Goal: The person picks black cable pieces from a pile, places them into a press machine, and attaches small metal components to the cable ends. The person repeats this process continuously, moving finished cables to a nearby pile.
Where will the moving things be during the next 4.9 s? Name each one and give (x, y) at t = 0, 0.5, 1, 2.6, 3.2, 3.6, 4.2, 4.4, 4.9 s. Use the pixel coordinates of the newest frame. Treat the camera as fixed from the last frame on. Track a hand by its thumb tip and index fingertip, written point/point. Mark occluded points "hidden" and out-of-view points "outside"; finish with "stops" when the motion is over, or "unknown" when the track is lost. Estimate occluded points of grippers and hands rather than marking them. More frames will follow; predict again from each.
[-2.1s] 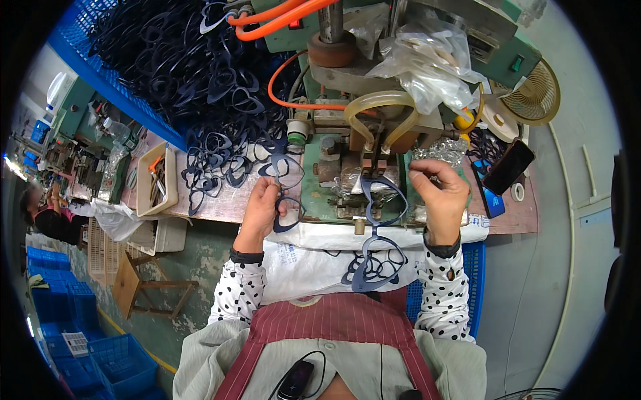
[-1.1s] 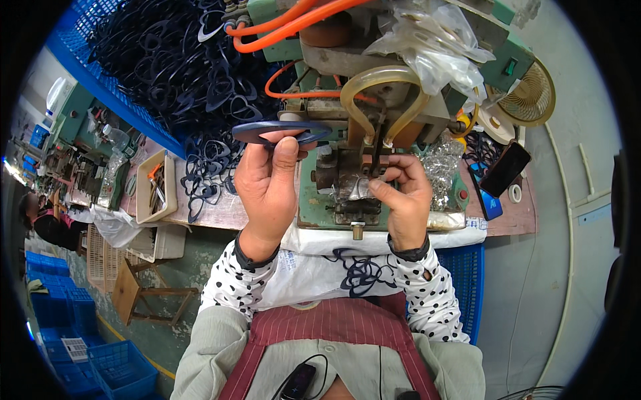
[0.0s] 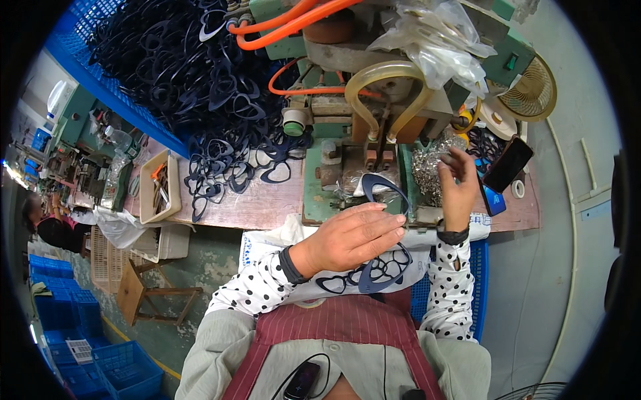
bunch of navy glasses frames: hidden hidden (222, 70) (280, 92) (284, 108) (242, 168) (222, 166) (249, 153) (252, 148)
left hand: (382, 239)/(399, 232) (382, 239)/(399, 232) (243, 73)/(224, 45) (272, 84)/(282, 70) (278, 95)/(282, 88) (243, 127)/(253, 116) (214, 186)/(189, 187) (253, 150)/(229, 146) (223, 173)/(203, 164)
right hand: (440, 166)/(451, 151) (435, 182)/(442, 184) (439, 181)/(442, 180) (461, 201)/(462, 194) (448, 184)/(452, 182) (448, 174)/(452, 173) (447, 174)/(450, 173) (446, 175)/(450, 173) (457, 173)/(455, 169)

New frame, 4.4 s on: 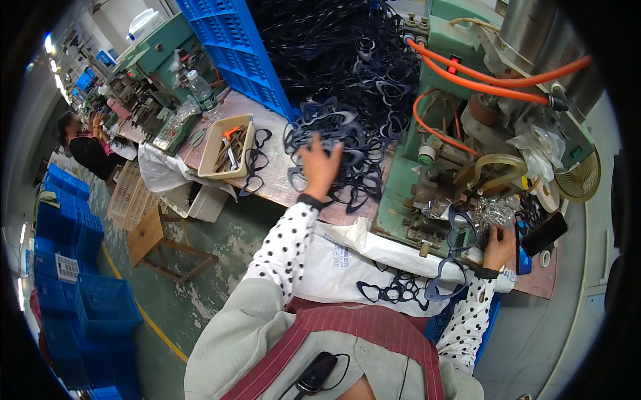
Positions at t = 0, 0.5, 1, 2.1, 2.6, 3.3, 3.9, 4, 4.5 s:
navy heart-shaped glasses frame: (255, 162) (255, 162) (286, 145) (419, 139) (439, 255) stops
bunch of navy glasses frames: (335, 148) (359, 145) stops
left hand: (338, 147)/(315, 134) (304, 157)/(287, 141) (310, 162)/(313, 155) (429, 156)/(434, 149) (443, 260)/(462, 257) (438, 263)/(457, 258) (393, 203)/(387, 192) (376, 186)/(371, 181) (353, 164)/(353, 159)
right hand: (494, 227)/(497, 226) (502, 228)/(501, 224) (502, 230)/(505, 225) (452, 206)/(473, 192) (499, 220)/(510, 211) (486, 229)/(492, 229) (483, 230)/(488, 230) (483, 230)/(488, 229) (493, 227)/(495, 223)

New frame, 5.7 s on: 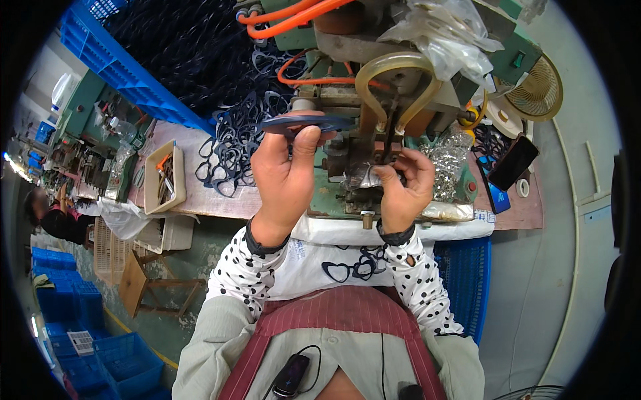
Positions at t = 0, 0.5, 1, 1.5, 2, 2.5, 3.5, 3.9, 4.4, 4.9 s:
navy heart-shaped glasses frame: (304, 123) (311, 120) (387, 223) (388, 225) (388, 225) (388, 225) (388, 222) (359, 255) (288, 348) (283, 346)
navy heart-shaped glasses frame: hidden hidden hidden hidden (266, 153) (262, 142) (378, 233) (347, 191) hidden hidden
left hand: (314, 128)/(316, 118) (316, 130)/(316, 123) (388, 234)/(408, 224) (389, 237)/(406, 225) (278, 154)/(269, 157) (264, 139)/(266, 142) (393, 249)/(404, 232) (364, 255)/(375, 233) outside outside
right hand: (376, 166)/(401, 150) (380, 162)/(404, 153) (456, 168)/(463, 160) (444, 180)/(449, 179) (458, 178)/(458, 176) (448, 173)/(451, 170) (443, 175)/(447, 172) (452, 171)/(454, 169) (447, 173)/(447, 170) (430, 167)/(430, 161)

